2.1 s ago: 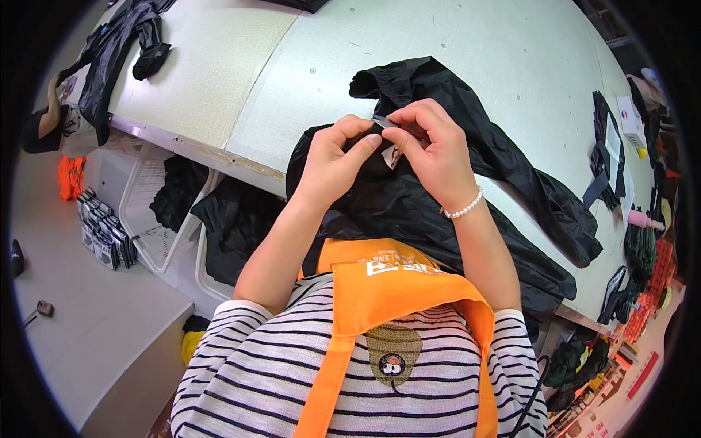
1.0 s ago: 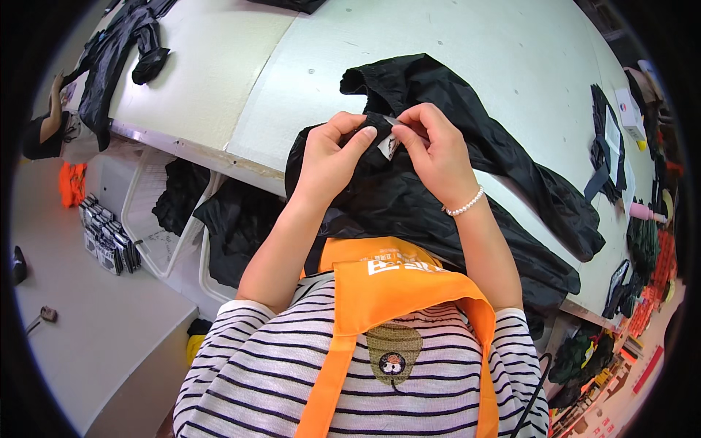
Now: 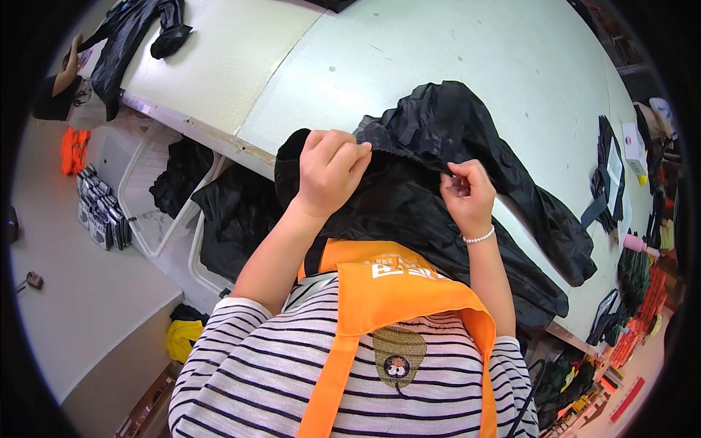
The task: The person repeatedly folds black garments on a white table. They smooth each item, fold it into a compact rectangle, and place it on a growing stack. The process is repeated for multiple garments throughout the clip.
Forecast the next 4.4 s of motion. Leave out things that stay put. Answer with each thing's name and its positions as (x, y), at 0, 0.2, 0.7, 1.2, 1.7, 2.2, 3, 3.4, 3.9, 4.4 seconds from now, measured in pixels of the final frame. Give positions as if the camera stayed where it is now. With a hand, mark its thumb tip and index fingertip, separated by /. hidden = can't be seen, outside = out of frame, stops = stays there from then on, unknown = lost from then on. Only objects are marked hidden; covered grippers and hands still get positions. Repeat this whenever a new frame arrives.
black pants: (416, 197) (422, 196) (406, 199) (460, 209) (405, 200) (406, 200) (405, 200) (399, 200) (398, 201) (403, 204)
thread snips: (460, 184) (475, 175) (423, 142) (388, 171) (409, 115) (404, 123) (406, 123) (394, 124) (402, 121) (415, 130)
left hand: (363, 147)/(361, 153) (370, 155)/(369, 162) (365, 146)/(364, 137) (366, 129)/(361, 120) (362, 124)/(368, 113) (366, 117)/(375, 119) (366, 118)/(372, 115) (370, 123)/(373, 111) (372, 128)/(375, 114) (372, 132)/(377, 119)
right hand: (443, 177)/(452, 169) (450, 162)/(455, 149) (404, 143)/(413, 135) (382, 164)/(385, 155) (398, 124)/(408, 112) (393, 130)/(401, 118) (398, 129)/(404, 121) (391, 132)/(397, 125) (398, 131)/(404, 123) (407, 132)/(410, 125)

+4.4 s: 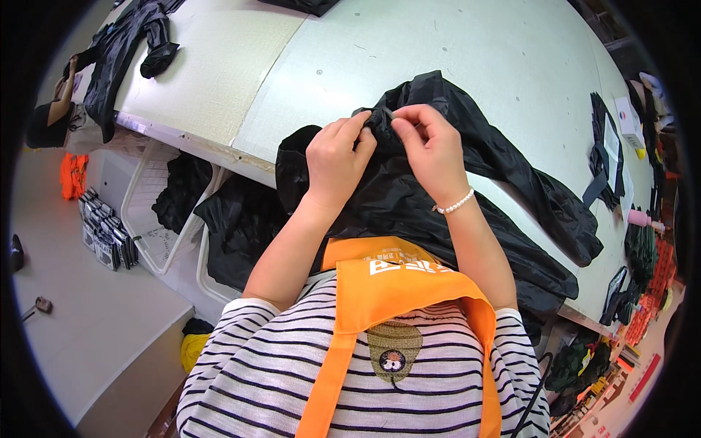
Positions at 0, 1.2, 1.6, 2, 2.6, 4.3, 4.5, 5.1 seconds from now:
black pants: (400, 197) (458, 227) (512, 247) (521, 248) (514, 247) (448, 193) (465, 197) (542, 185)
thread snips: (403, 123) (578, 271) (585, 280) stops
left hand: (363, 129)/(366, 116) (390, 153)/(384, 123) (387, 160)/(387, 136) (380, 161)/(377, 142) (390, 167)/(394, 148) (247, 163)/(266, 171) (263, 159)/(276, 168) (272, 18)/(272, 20)
right hand: (396, 126)/(400, 119) (575, 272)/(580, 271) (579, 257)/(590, 247) (598, 242)/(599, 242) (588, 245)/(587, 242) (544, 306)/(544, 309) (574, 296)/(573, 300) (629, 212)/(624, 213)

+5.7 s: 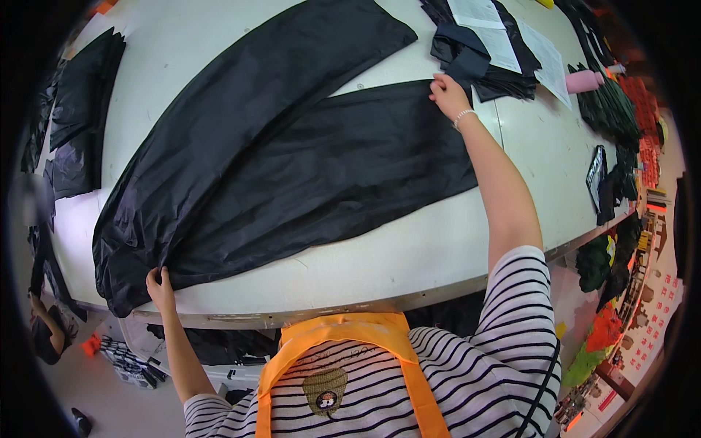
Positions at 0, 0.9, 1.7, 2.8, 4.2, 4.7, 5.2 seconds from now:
black pants: (274, 153) (302, 192) (238, 226) (163, 264) (166, 257) (158, 255) (179, 261)
left hand: (167, 271)/(156, 270) (163, 308)/(150, 301) (158, 327)/(139, 319) (94, 247)/(104, 242) (124, 277)/(124, 270) (187, 297)/(175, 276) (213, 305)/(201, 282)
right hand: (431, 85)/(433, 76) (487, 173)/(500, 185) (522, 183)/(516, 187) (177, 206)/(187, 205) (142, 211)/(151, 205) (144, 233)/(135, 219) (160, 230)/(151, 210)

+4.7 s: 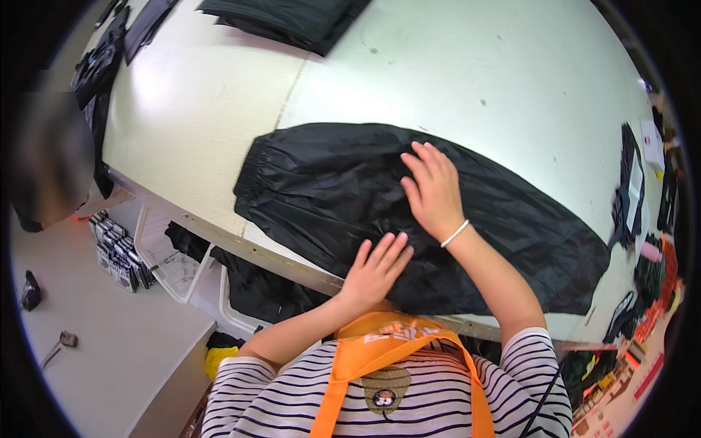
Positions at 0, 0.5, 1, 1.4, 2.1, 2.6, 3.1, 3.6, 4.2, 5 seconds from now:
black pants: (405, 214) (432, 238) (493, 253) (511, 259) (481, 245) (515, 256) (490, 291) (474, 266) (396, 241) (395, 243)
left hand: (398, 275)/(407, 249) (430, 298)/(436, 270) (398, 284)/(408, 253) (403, 283)/(411, 252) (331, 248)/(352, 221) (315, 249)/(334, 224) (273, 244)/(276, 237) (353, 198)/(320, 203) (348, 229)/(325, 210) (234, 188)/(214, 181)
right hand: (405, 175)/(407, 151) (426, 188)/(437, 161) (524, 253)/(537, 233) (579, 265)/(591, 257) (565, 316)/(568, 303) (561, 307)/(569, 294) (558, 326)/(555, 320) (572, 290)/(577, 288) (399, 238)/(400, 206) (400, 242)/(400, 211)

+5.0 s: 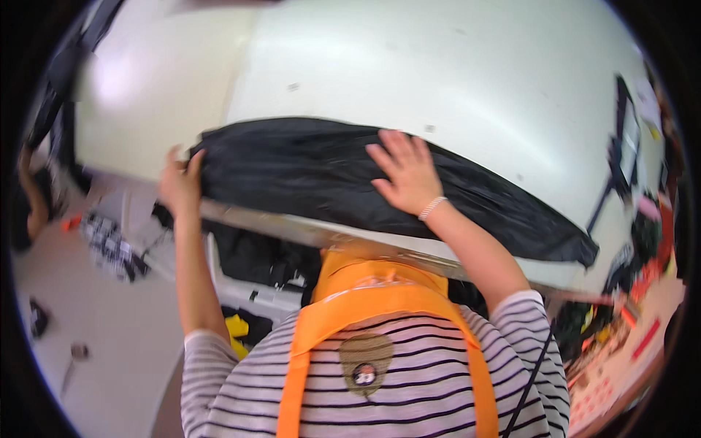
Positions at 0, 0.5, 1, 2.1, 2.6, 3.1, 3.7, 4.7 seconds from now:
black pants: (372, 181) (474, 208) (524, 232) (516, 210) (396, 158) (398, 160) (436, 178) (459, 181)
left hand: (197, 151)/(178, 150) (368, 169)/(356, 128) (348, 164)/(336, 122) (524, 206)/(522, 171) (224, 121)/(248, 132) (229, 130)/(233, 131) (519, 169)/(513, 144) (489, 153)/(499, 126)
right hand: (379, 180)/(374, 146) (466, 209)/(480, 184) (578, 249)/(589, 245) (646, 265)/(652, 264) (367, 199)/(351, 182) (483, 203)/(492, 189) (500, 231)/(508, 224) (505, 241)/(515, 227)

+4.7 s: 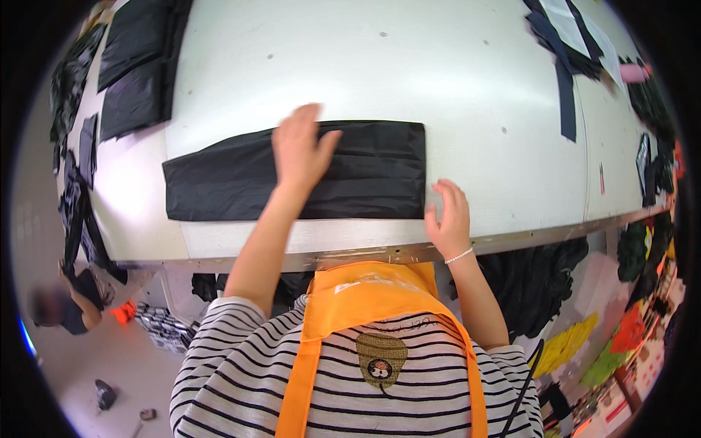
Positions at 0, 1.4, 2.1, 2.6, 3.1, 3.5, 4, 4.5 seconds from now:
black pants: (312, 175) (260, 171) (270, 170) (274, 164) (234, 152) (134, 158) (137, 153) (137, 153)
left hand: (334, 134)/(319, 107) (282, 219)/(294, 209) (319, 241)/(318, 245) (264, 173)/(243, 153) (205, 213)/(182, 211) (195, 231)/(178, 232) (191, 229)/(175, 230) (430, 202)/(435, 165)
right hand: (425, 205)/(428, 184) (241, 98)/(251, 108) (350, 138)/(361, 142) (330, 163)/(324, 132) (289, 194)/(277, 161) (161, 173)/(155, 152) (227, 186)/(218, 161) (515, 255)/(527, 260)

